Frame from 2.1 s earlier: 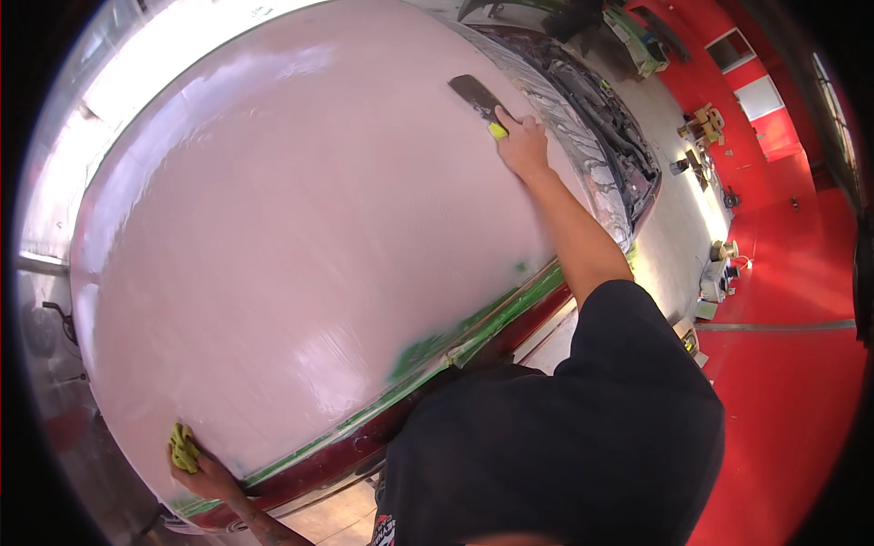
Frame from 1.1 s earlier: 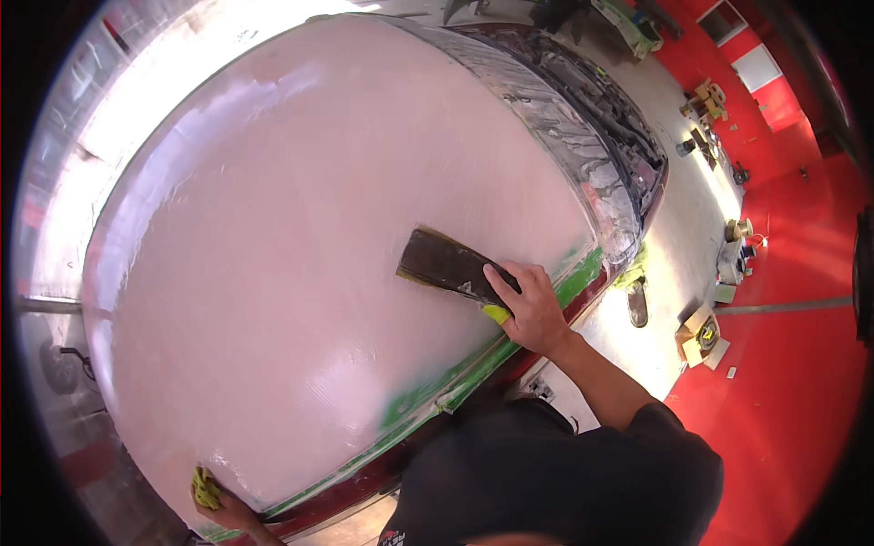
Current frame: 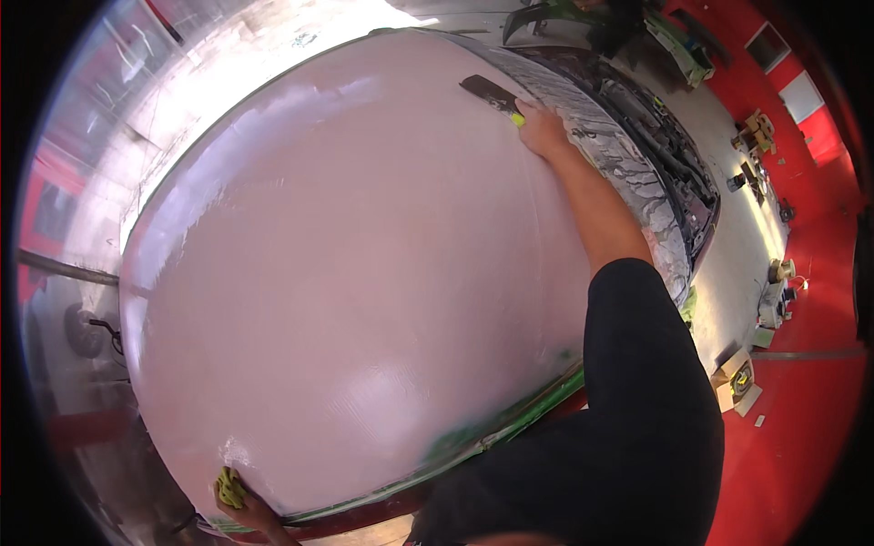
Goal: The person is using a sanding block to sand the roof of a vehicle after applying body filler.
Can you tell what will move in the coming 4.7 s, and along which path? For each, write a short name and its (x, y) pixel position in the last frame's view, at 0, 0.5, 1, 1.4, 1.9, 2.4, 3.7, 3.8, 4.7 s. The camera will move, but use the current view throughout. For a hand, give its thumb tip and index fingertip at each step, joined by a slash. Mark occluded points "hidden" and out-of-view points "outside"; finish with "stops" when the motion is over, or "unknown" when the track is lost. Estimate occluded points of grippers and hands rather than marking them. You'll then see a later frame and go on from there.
black sanding block: (503, 102) (534, 256) (389, 233) (318, 236) (289, 205) (479, 125) (276, 217) (242, 253) (264, 230)
yellow-green cloth: (229, 487) (257, 467) (261, 467) (248, 478) stops
left hand: (233, 482)/(217, 484) (263, 468)/(238, 464) (269, 469)/(242, 460) (258, 481)/(231, 471) stops
right hand: (524, 125)/(512, 102) (563, 285)/(547, 256) (409, 263)/(391, 231) (342, 259)/(321, 233) (293, 230)/(285, 194) (476, 144)/(476, 114) (277, 238)/(269, 206) (248, 273)/(236, 245) (271, 242)/(256, 221)

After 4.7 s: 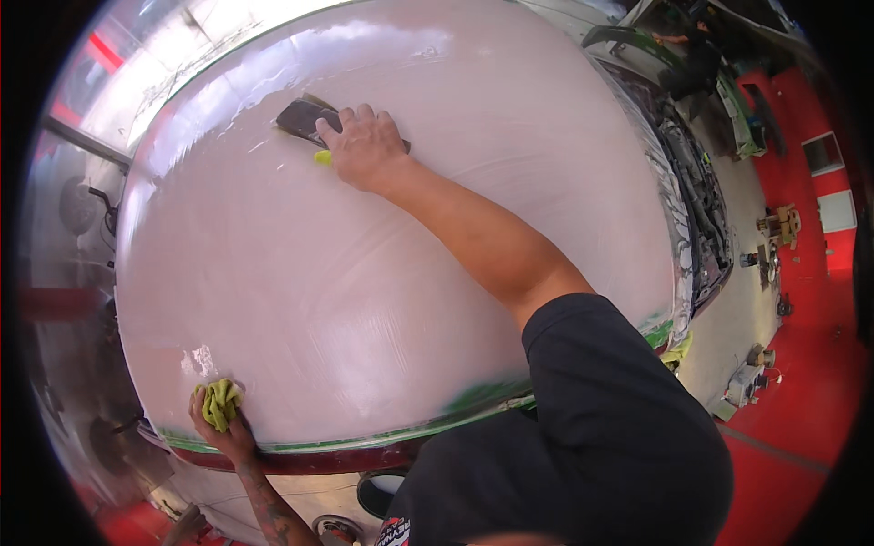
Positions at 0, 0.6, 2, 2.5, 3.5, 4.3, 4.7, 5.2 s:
black sanding block: (333, 130) (553, 99) (488, 95) (352, 132) (256, 177) (455, 92) (458, 109) (392, 157)
right hand: (338, 144)/(326, 119) (548, 107)/(554, 87) (495, 118)/(488, 90) (357, 151)/(343, 123) (253, 194)/(247, 175) (456, 115)/(455, 87) (470, 136)/(459, 108) (397, 186)/(386, 150)

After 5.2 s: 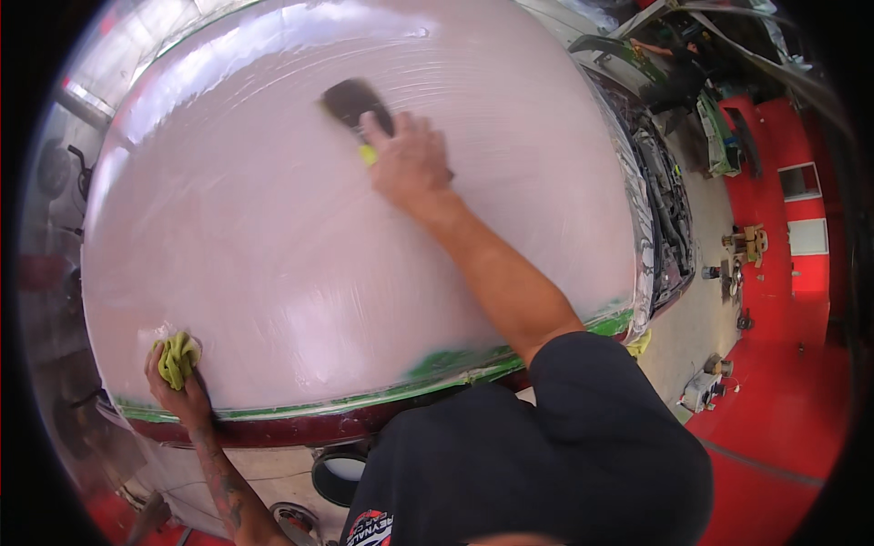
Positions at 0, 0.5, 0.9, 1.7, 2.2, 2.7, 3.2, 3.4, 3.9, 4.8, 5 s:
black sanding block: (377, 126) (587, 158) (335, 204) (298, 295) (600, 181) (326, 157) (573, 116) (359, 103) (571, 105) (525, 79) (554, 90)
right hand: (378, 153)/(372, 119) (579, 172)/(590, 151) (345, 237)/(324, 196) (314, 318)/(287, 284) (588, 190)/(600, 169) (338, 185)/(317, 151) (561, 127)/(569, 107) (357, 124)/(349, 97) (569, 123)/(575, 104) (521, 93)/(527, 77) (542, 95)/(552, 84)

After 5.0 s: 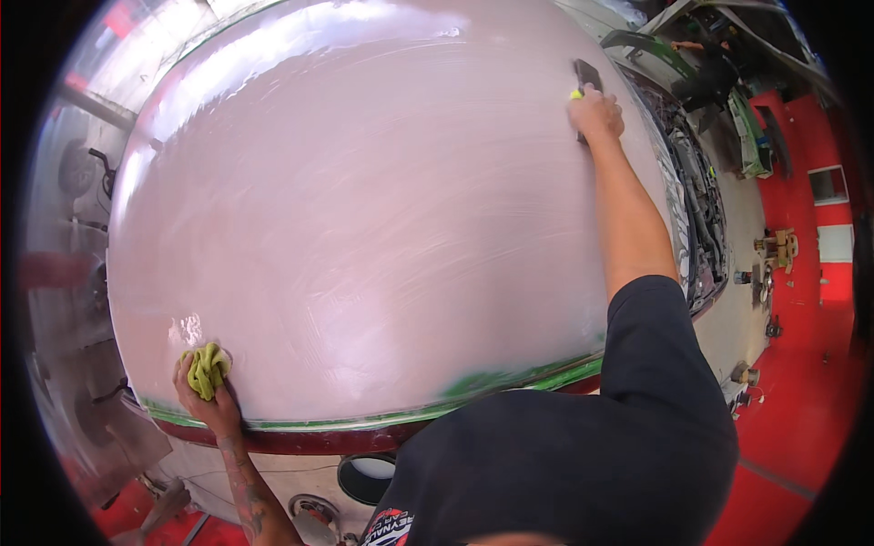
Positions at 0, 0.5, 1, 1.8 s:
black sanding block: (589, 93) (357, 102) (628, 203) (380, 228)
yellow-green cloth: (208, 370) (203, 372) (261, 374) (256, 338)
left hand: (211, 375)/(187, 354) (206, 378)/(187, 362) (280, 372)/(251, 358) (283, 336)/(241, 328)
right hand: (577, 98)/(586, 87) (365, 120)/(348, 100) (618, 226)/(628, 197) (412, 253)/(379, 226)

